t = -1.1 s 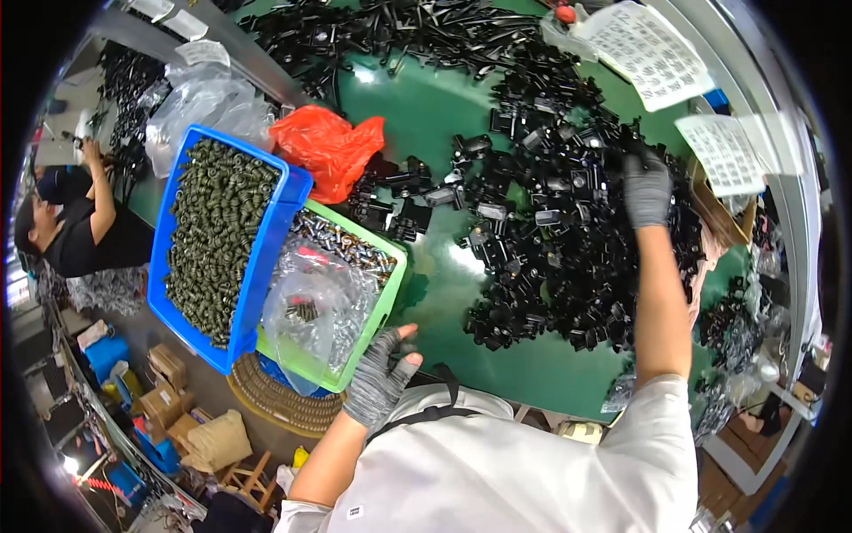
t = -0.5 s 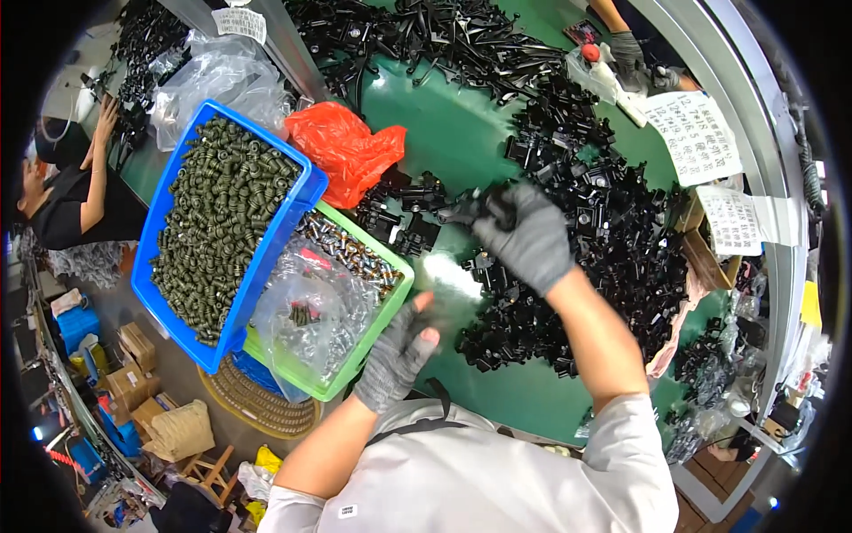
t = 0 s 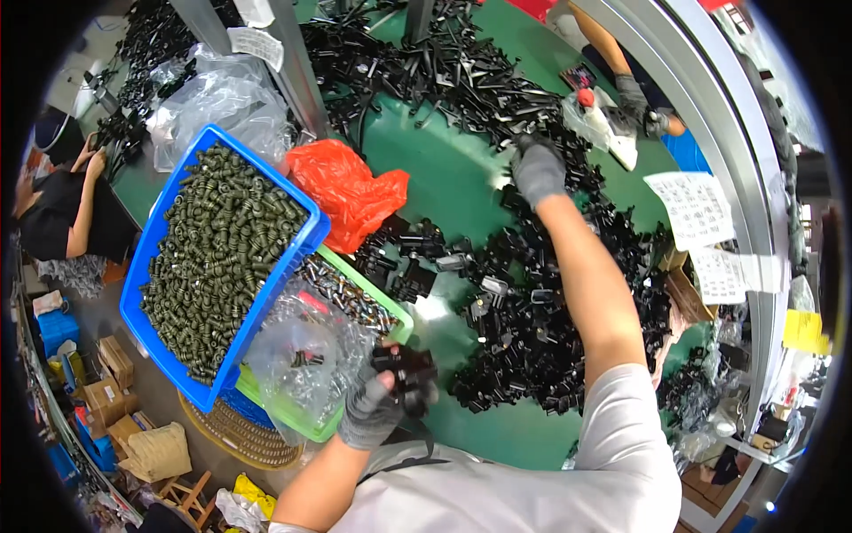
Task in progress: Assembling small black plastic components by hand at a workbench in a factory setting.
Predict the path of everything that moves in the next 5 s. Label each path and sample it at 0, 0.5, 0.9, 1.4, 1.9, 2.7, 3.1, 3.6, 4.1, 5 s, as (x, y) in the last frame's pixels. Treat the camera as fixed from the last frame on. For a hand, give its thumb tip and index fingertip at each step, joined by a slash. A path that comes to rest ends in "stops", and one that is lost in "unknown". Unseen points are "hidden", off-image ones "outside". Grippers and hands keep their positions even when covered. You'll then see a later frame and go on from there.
black brake cylinder housing: (407, 372) (409, 404) (424, 411) (415, 452) (396, 471) (307, 497) (308, 487) (337, 490) (345, 504) (350, 471)
black brake lever: hidden hidden (444, 329) (446, 412) (409, 436) (270, 420) (262, 414) (302, 410) (365, 452) (392, 444)
left hand: (386, 379)/(405, 346) (391, 404)/(414, 366) (368, 359)/(439, 362) (408, 410)/(439, 418) (389, 436)/(417, 442) (267, 483)/(313, 454) (261, 469)/(306, 442) (294, 464)/(338, 442) (327, 484)/(368, 476) (354, 493)/(348, 449)
right hand: (515, 153)/(518, 144) (505, 128)/(511, 117) (463, 339)/(442, 308) (452, 417)/(423, 387) (426, 442)/(400, 417) (308, 342)/(304, 332) (314, 362)/(317, 351) (319, 485)/(312, 474) (369, 474)/(347, 455) (405, 448)/(397, 425)

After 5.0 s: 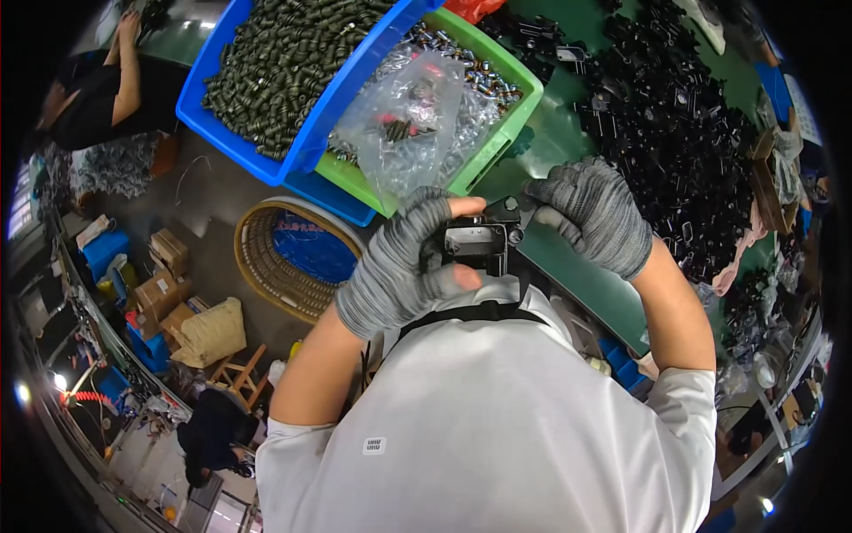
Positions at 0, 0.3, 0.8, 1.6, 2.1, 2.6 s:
black brake cylinder housing: (477, 241) (501, 232) (694, 112) hidden hidden hidden
black brake lever: (532, 205) (550, 202) (703, 151) hidden hidden hidden
black brake cylinder housing: (571, 56) (571, 56) (571, 56) (571, 52) (588, 138) (546, 176)
left hand: (482, 271)/(477, 207) (503, 256)/(507, 199) (541, 193)/(519, 147) (549, 182)/(528, 139) (550, 102)/(592, 141) (541, 164)/(528, 158)
right hand: (541, 222)/(530, 194) (554, 218)/(544, 194) (709, 167)/(705, 165) (575, 71)/(568, 62) (564, 43)/(543, 25) outside

